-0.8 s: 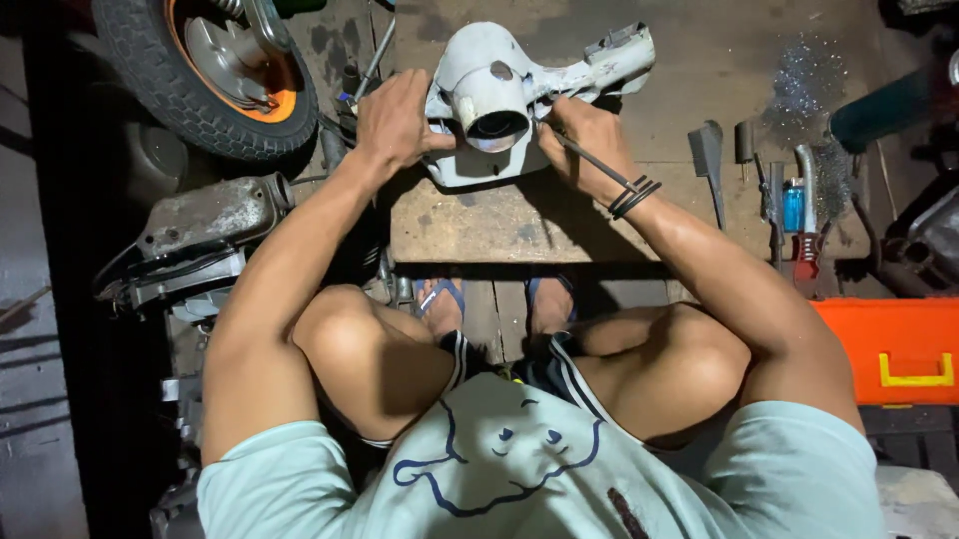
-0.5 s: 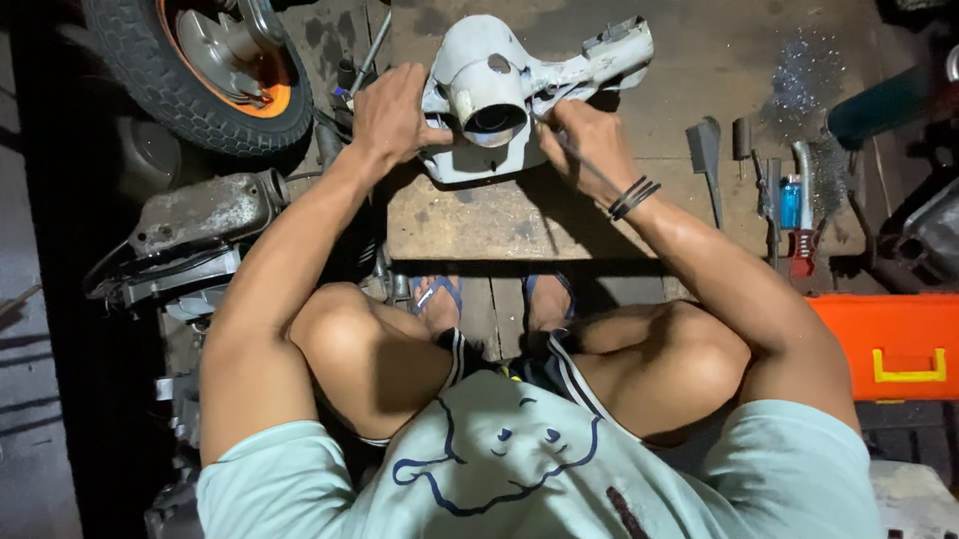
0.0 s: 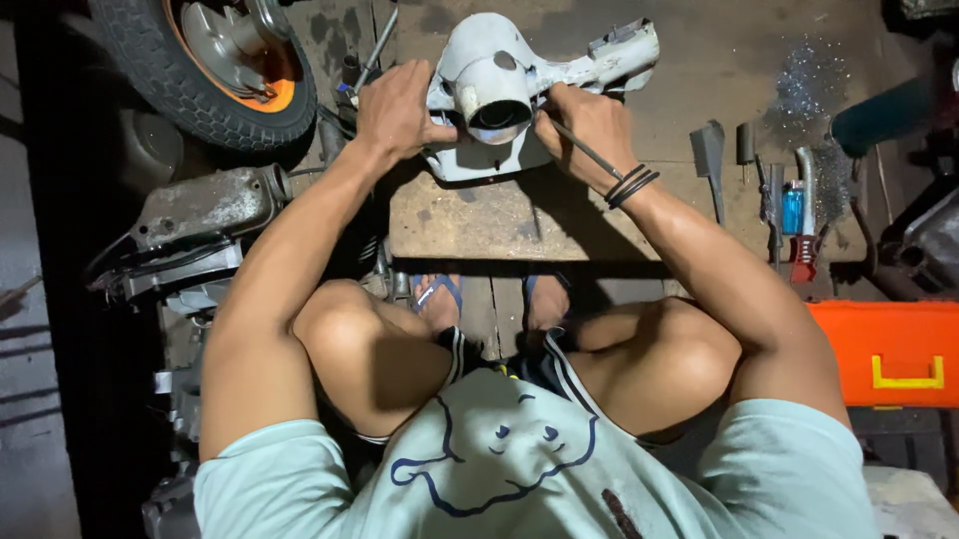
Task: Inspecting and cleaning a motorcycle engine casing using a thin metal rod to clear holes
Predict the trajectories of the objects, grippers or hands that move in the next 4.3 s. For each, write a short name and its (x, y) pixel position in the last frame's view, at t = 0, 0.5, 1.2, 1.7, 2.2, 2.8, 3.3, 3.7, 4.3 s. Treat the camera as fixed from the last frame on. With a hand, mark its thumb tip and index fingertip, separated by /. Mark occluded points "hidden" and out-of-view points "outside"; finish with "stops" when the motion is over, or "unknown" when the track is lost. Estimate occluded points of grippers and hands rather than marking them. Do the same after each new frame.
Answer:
thin metal rod: (586, 151) (594, 146) (603, 140) (595, 148) (588, 128) (588, 131) (599, 101) (602, 96) (609, 82)
right hand: (543, 114)/(565, 121) (547, 117)/(569, 128) (548, 118)/(558, 126) (538, 124)/(550, 130) (537, 117)/(551, 121) (536, 117)/(541, 117) (539, 108)/(544, 111) (540, 108)/(549, 116) (542, 106)/(552, 114)

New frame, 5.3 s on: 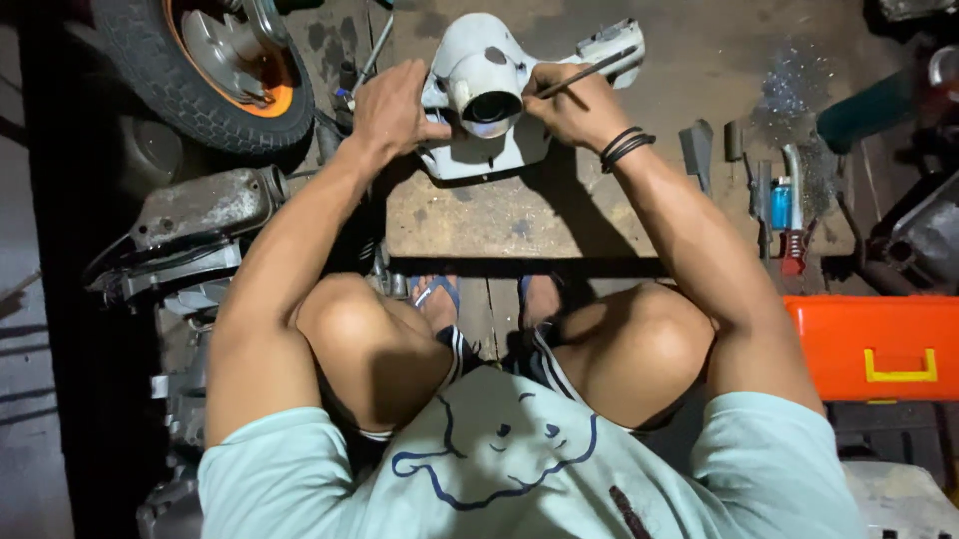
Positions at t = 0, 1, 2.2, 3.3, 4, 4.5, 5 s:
thin metal rod: (581, 75) (584, 80) (586, 100) (626, 114) (643, 114) (638, 132) (643, 139)
left hand: (456, 132)/(419, 90) (450, 129)/(416, 84) (454, 127)/(420, 87) (456, 141)/(419, 92) (452, 120)/(421, 82) (442, 95)/(416, 74) (440, 89)/(415, 75)
right hand: (528, 99)/(531, 104) (531, 102)/(534, 100) (527, 107)/(536, 105) (554, 112)/(549, 108) (575, 103)/(582, 103) (572, 106)/(575, 96) (583, 120)/(585, 108)

